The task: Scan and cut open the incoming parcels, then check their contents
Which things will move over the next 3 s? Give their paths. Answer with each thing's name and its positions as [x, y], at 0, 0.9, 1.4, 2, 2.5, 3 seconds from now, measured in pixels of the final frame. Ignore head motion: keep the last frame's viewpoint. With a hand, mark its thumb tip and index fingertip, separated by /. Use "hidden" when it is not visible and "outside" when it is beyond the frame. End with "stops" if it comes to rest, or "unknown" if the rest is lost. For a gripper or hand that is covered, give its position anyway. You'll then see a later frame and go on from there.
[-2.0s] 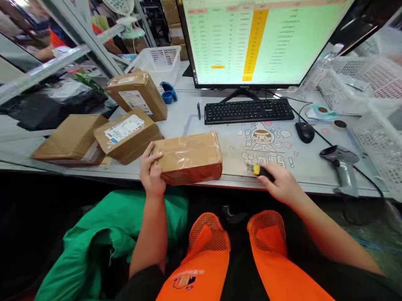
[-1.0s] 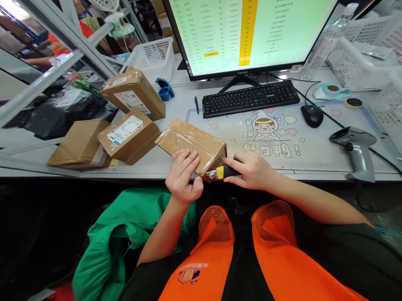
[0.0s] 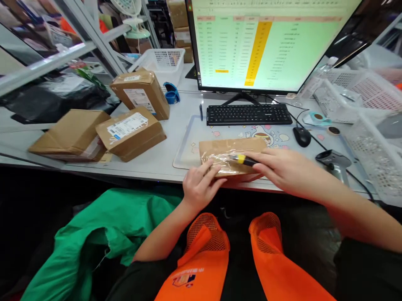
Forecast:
taped brown cardboard box: [231, 157] [230, 158] [239, 161] [232, 163] [228, 155] [233, 157]
yellow and black utility knife: [247, 160] [250, 154] [300, 156] [312, 165] stops
left hand: [221, 174]/[216, 164] [225, 174]/[221, 164] [244, 153]/[242, 139] [252, 152]/[269, 136] [244, 124]/[254, 126] unknown
right hand: [256, 166]/[245, 157] [247, 156]/[261, 157] [296, 155]/[299, 155] [255, 155]/[253, 140] [260, 161]/[262, 152] [251, 157]/[256, 154]

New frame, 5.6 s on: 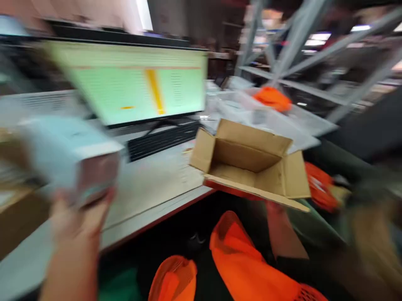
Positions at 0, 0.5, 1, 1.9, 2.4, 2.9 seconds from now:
gray handheld barcode scanner: [243, 151] [243, 151] [243, 151] [245, 149] [221, 183] [242, 147]
pale blue product box with swan logo: [75, 159] [157, 181] [208, 196] [122, 203] hidden hidden

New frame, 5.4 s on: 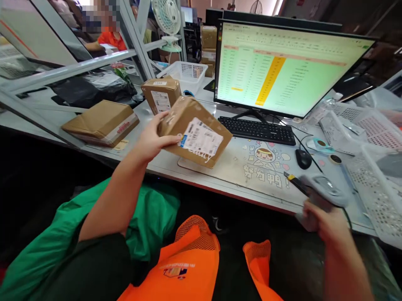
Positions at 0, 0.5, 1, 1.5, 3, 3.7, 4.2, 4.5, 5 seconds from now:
yellow and black utility knife: [295, 181] [295, 181] [295, 181] hidden [282, 164] [251, 191] [240, 180] [239, 177] [288, 165]
gray handheld barcode scanner: hidden [319, 194] [345, 200] stops
brown cardboard box with blue and white label: [196, 132] [206, 145] [202, 145] [197, 146] [189, 154] [201, 153] [205, 153] [207, 151] [203, 155]
left hand: [180, 139]/[166, 114] [193, 150]/[186, 126] unknown

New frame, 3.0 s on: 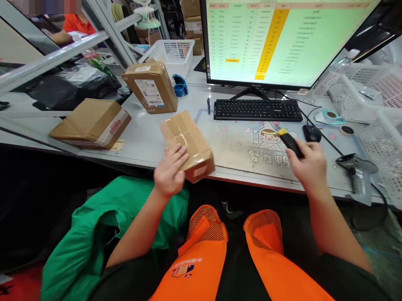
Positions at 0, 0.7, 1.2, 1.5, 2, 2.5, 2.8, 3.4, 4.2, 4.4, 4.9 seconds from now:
yellow and black utility knife: [291, 144] [257, 178] [244, 167] [244, 165] [297, 145] [250, 155] [238, 149] [293, 158] [331, 162] stops
brown cardboard box with blue and white label: [187, 146] [202, 143] [206, 143] [207, 141] [203, 145] [237, 148] [234, 146] [238, 153] [234, 148] [234, 156] [236, 153]
left hand: [177, 169]/[183, 156] [166, 128]/[172, 125] [217, 163]/[216, 145] [216, 163]/[216, 146] [199, 157]/[192, 138] [231, 164]/[223, 153] [230, 164]/[223, 152] [239, 145]/[243, 129] [238, 112]/[242, 116] [234, 118]/[237, 121] [192, 163]/[186, 165]
right hand: [282, 155]/[288, 143] [261, 188]/[260, 172] [248, 176]/[244, 161] [247, 175]/[242, 160] [295, 149]/[293, 137] [259, 163]/[252, 152] [246, 157]/[240, 147] [297, 152]/[299, 150] [270, 166]/[268, 160] [283, 175]/[268, 170] [288, 153]/[285, 155]

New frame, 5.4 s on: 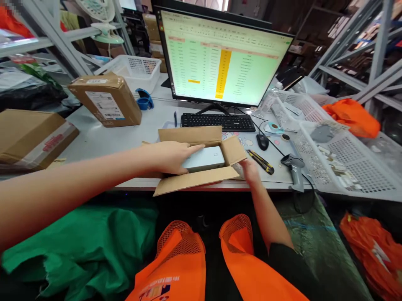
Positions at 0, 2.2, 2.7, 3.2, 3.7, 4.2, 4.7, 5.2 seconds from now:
gray handheld barcode scanner: [295, 169] [308, 173] [279, 186] [272, 171] [288, 159] [285, 164] stops
pale blue product box: [203, 158] [190, 173] [203, 150] [196, 153] [143, 158] [140, 157] hidden hidden
left hand: [189, 171]/[203, 146] [175, 186]/[162, 172] [189, 168]/[180, 149] [186, 168]/[172, 154] [160, 177]/[130, 171] [161, 178]/[129, 171] unknown
right hand: [238, 161]/[231, 155] [297, 174]/[295, 178] [264, 197]/[264, 186] [258, 174]/[260, 170] [265, 150]/[266, 150] [231, 127]/[236, 127] [233, 129]/[239, 125] [230, 125]/[233, 122]

